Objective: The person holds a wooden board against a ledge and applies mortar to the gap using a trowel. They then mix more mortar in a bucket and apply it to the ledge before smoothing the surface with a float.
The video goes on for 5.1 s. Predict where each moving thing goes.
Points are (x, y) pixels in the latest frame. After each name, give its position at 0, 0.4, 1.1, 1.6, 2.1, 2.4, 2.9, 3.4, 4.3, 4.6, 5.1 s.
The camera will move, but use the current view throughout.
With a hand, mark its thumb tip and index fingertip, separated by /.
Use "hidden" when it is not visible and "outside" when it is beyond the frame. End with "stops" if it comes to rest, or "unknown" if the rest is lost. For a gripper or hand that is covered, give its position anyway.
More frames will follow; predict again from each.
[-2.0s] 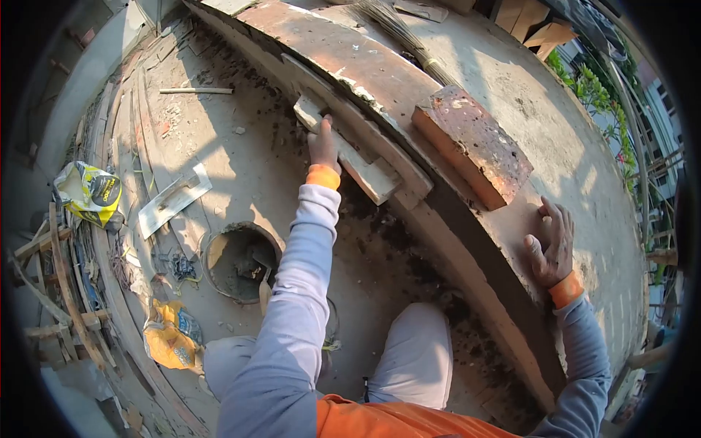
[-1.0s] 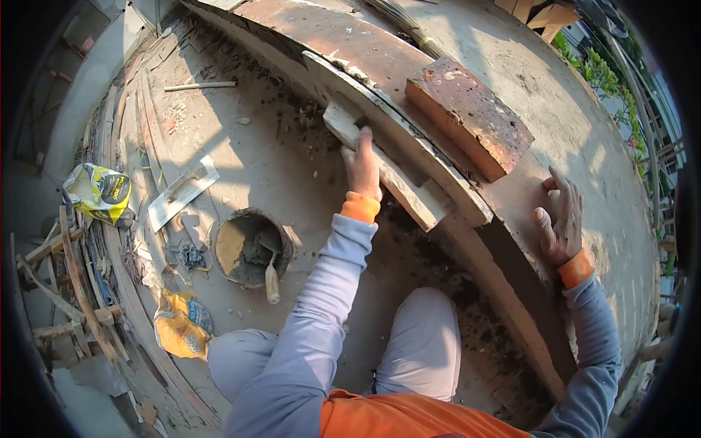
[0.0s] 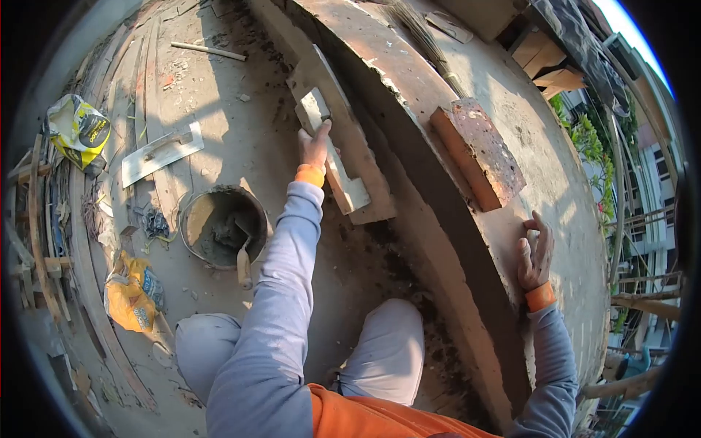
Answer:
wooden plastering float: (341, 142) (334, 224) (334, 239) stops
left hand: (330, 121)/(320, 127) (345, 203)/(318, 200) (381, 119)/(377, 110) (379, 118)/(374, 114) (382, 117)/(378, 113) (381, 115)/(377, 112) (377, 117)/(373, 116) (336, 153)/(329, 153) (290, 284)/(286, 243) (299, 335)/(302, 296) (263, 340)/(262, 301)

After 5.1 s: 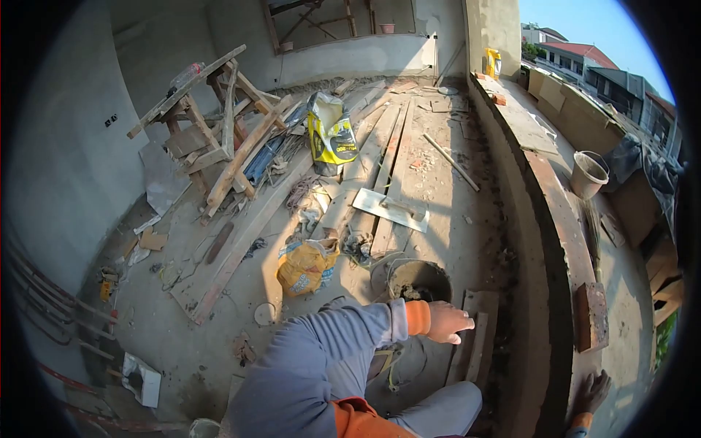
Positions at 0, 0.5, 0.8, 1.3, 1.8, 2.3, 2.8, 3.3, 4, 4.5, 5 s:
left hand: (456, 341)/(469, 324) (438, 338)/(451, 318) (433, 337)/(444, 317) (433, 338)/(444, 318) (432, 339)/(443, 319) (432, 339)/(444, 319) (435, 339)/(447, 319) (436, 339)/(447, 319) (440, 336)/(449, 318) (460, 353)/(474, 334) (449, 351)/(465, 331)
right hand: (595, 377)/(604, 373) (595, 377)/(603, 373) (595, 377)/(603, 374) (595, 378)/(604, 374) (595, 377)/(603, 374) (595, 377)/(603, 374) (594, 377)/(603, 374) (595, 377)/(604, 373) (595, 377)/(604, 373) (598, 373)/(607, 370) (497, 366)/(525, 355)

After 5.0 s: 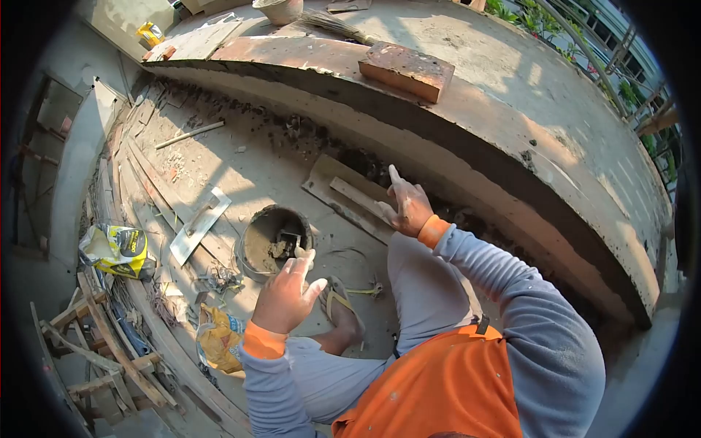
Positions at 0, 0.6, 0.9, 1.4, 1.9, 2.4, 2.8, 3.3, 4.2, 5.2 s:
pointed trowel with wooden handle: (295, 243) (295, 243) (295, 243) (295, 243) (295, 246) (284, 239) (286, 250) (287, 245) (305, 207) (378, 130)
left hand: (324, 283)/(310, 251) (328, 276)/(317, 243) (329, 274)/(317, 242) (319, 270)/(305, 242) (353, 289)/(343, 266) (324, 296)/(316, 277) (325, 294)/(316, 274) (329, 296)/(319, 273) (339, 286)/(328, 254) (349, 281)/(340, 249)
right hand: (386, 210)/(391, 174) (444, 184)/(470, 150) (447, 191)/(470, 154) (396, 222)/(394, 193) (288, 258)/(294, 239) (307, 248)/(303, 243) (303, 243)/(297, 240) (307, 245)/(302, 241) (333, 238)/(329, 218) (381, 173)/(384, 166)

